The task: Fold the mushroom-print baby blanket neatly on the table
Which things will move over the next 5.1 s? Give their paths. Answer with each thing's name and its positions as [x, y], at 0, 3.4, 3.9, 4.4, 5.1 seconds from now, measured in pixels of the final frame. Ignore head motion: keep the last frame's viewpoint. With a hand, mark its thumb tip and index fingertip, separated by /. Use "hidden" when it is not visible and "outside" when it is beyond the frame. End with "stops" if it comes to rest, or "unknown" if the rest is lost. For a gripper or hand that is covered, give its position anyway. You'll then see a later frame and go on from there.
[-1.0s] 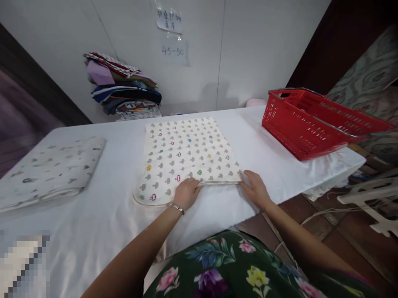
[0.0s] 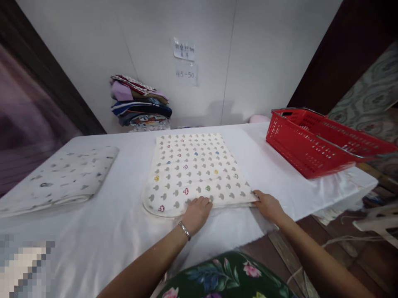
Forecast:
right hand: [256, 201]/[253, 193] [199, 141]/[203, 137] [211, 138]/[216, 136] [219, 163]/[221, 156] [209, 193]/[207, 184]

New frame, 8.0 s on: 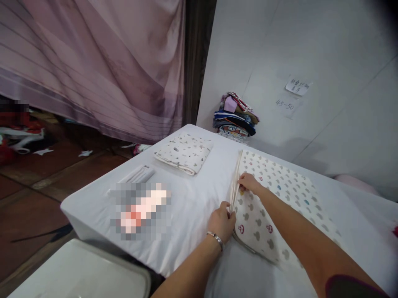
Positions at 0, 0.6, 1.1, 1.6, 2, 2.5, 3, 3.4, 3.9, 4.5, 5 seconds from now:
cream mushroom-print baby blanket: [281, 202] [282, 203] [282, 202] [281, 202] [281, 203] [282, 202] [282, 202] [283, 202] [281, 204] [273, 197] [273, 197]
right hand: [238, 183]/[239, 182] [235, 182]/[236, 180] [241, 182]/[237, 181] [236, 181]/[235, 182] [236, 180]/[234, 181] [234, 180]/[234, 181] [234, 181]/[234, 174] [235, 182]/[234, 183] [267, 249]/[259, 236] [370, 285]/[370, 290] [366, 287]/[362, 284]

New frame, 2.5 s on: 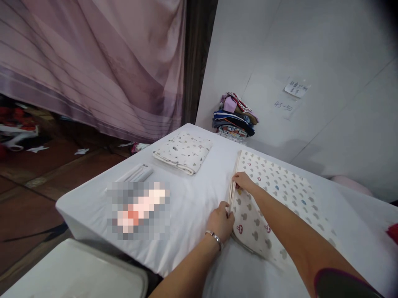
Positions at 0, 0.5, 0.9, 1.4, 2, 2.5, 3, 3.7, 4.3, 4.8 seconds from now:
cream mushroom-print baby blanket: [280, 203] [280, 203] [281, 202] [283, 208] [288, 207] [290, 208] [290, 209] [292, 210] [298, 212] [291, 210]
left hand: [229, 214]/[230, 208] [229, 214]/[229, 207] [228, 214]/[227, 207] [226, 212]/[225, 205] [230, 209]/[225, 203] [231, 210]/[224, 202] [228, 211]/[222, 202] [227, 211]/[222, 202] [259, 221]/[251, 214] [297, 270]/[292, 267]
right hand: [233, 181]/[232, 182] [233, 182]/[233, 174] [234, 182]/[233, 183] [265, 248]/[257, 236] [365, 285]/[364, 289] [361, 286]/[357, 284] [370, 289]/[368, 292] outside/[367, 291] outside outside

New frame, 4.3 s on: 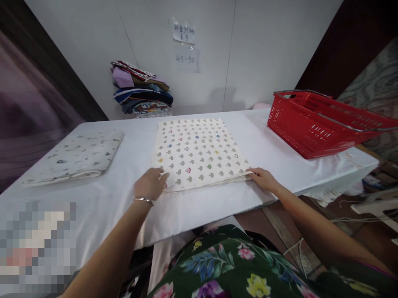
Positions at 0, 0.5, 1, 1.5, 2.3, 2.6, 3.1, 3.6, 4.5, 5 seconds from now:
left hand: [167, 174]/[164, 173] [205, 185]/[205, 186] [205, 182]/[204, 185] [203, 180]/[203, 182] [203, 178]/[202, 180] [204, 180]/[203, 182] [208, 186]/[206, 185] [209, 184]/[207, 184] [201, 181]/[201, 174] [198, 181]/[199, 173]
right hand: [251, 174]/[246, 172] [250, 173]/[246, 173] [247, 179]/[242, 177] [248, 182]/[242, 177] [253, 170]/[249, 168] [254, 172]/[248, 169] [253, 177]/[249, 171] [250, 171]/[251, 169] [225, 159]/[224, 152] [220, 146]/[220, 142]

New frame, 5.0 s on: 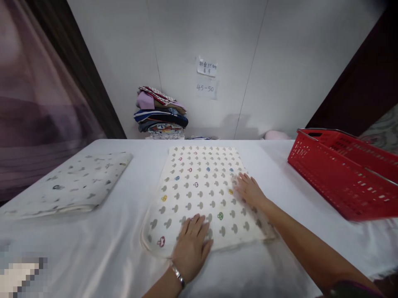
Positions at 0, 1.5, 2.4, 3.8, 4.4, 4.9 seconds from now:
left hand: [207, 240]/[210, 225] [223, 245]/[223, 240] [224, 242]/[223, 239] [223, 240]/[224, 239] [224, 241]/[224, 239] [225, 246]/[225, 240]
right hand: [236, 187]/[236, 179] [277, 228]/[268, 222] [278, 230]/[272, 228] [279, 231]/[275, 230] [278, 226]/[275, 226] [280, 227]/[276, 225]

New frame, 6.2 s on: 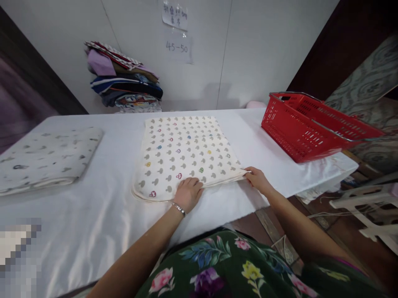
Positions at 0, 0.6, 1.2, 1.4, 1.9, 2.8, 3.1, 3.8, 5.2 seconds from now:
left hand: [202, 189]/[202, 186] [203, 190]/[203, 188] [203, 190]/[203, 189] [210, 190]/[207, 187] [213, 187]/[211, 188] [214, 188]/[213, 188] [214, 188]/[213, 186] [212, 182]/[210, 183] [214, 184]/[216, 187]
right hand: [246, 175]/[243, 174] [247, 177]/[245, 176] [243, 180]/[236, 177] [238, 181]/[233, 178] [236, 179]/[233, 178] [238, 181]/[234, 179] [237, 179]/[233, 178] [238, 180]/[233, 178] [235, 183]/[232, 180]

